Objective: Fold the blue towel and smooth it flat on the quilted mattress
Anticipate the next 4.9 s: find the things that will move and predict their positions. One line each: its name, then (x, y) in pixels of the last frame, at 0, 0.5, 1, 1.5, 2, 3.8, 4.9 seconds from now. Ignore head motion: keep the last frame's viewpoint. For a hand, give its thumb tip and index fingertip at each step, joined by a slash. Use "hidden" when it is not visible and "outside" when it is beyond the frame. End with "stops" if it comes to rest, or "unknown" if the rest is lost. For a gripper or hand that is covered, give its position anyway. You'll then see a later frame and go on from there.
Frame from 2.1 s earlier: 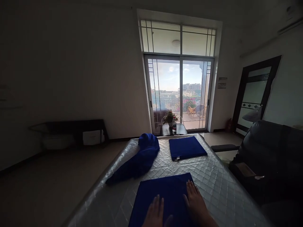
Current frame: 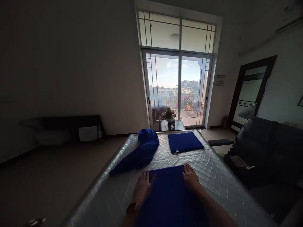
folded blue towel: (169, 197) (169, 197) (169, 197) (169, 197) (169, 197) (169, 191) (166, 189)
right hand: (183, 173)/(185, 165) (183, 173)/(185, 165) (183, 173)/(185, 165) (183, 174)/(185, 165) (183, 174)/(185, 165) (188, 166)/(187, 164) (187, 162)/(185, 162)

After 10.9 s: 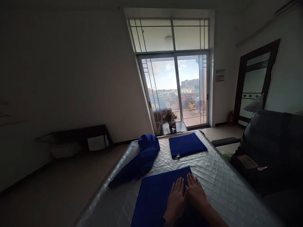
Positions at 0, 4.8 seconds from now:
folded blue towel: (166, 197) (185, 142)
left hand: (186, 190)/(185, 179) (176, 154)/(177, 155)
right hand: (187, 188)/(185, 177) (201, 145)/(200, 145)

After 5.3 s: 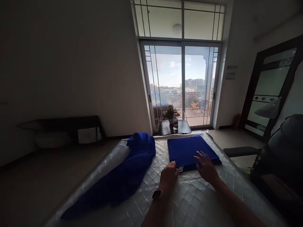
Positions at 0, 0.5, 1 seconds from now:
right hand: (199, 165)/(195, 158) (192, 170)/(187, 161) (194, 171)/(189, 162)

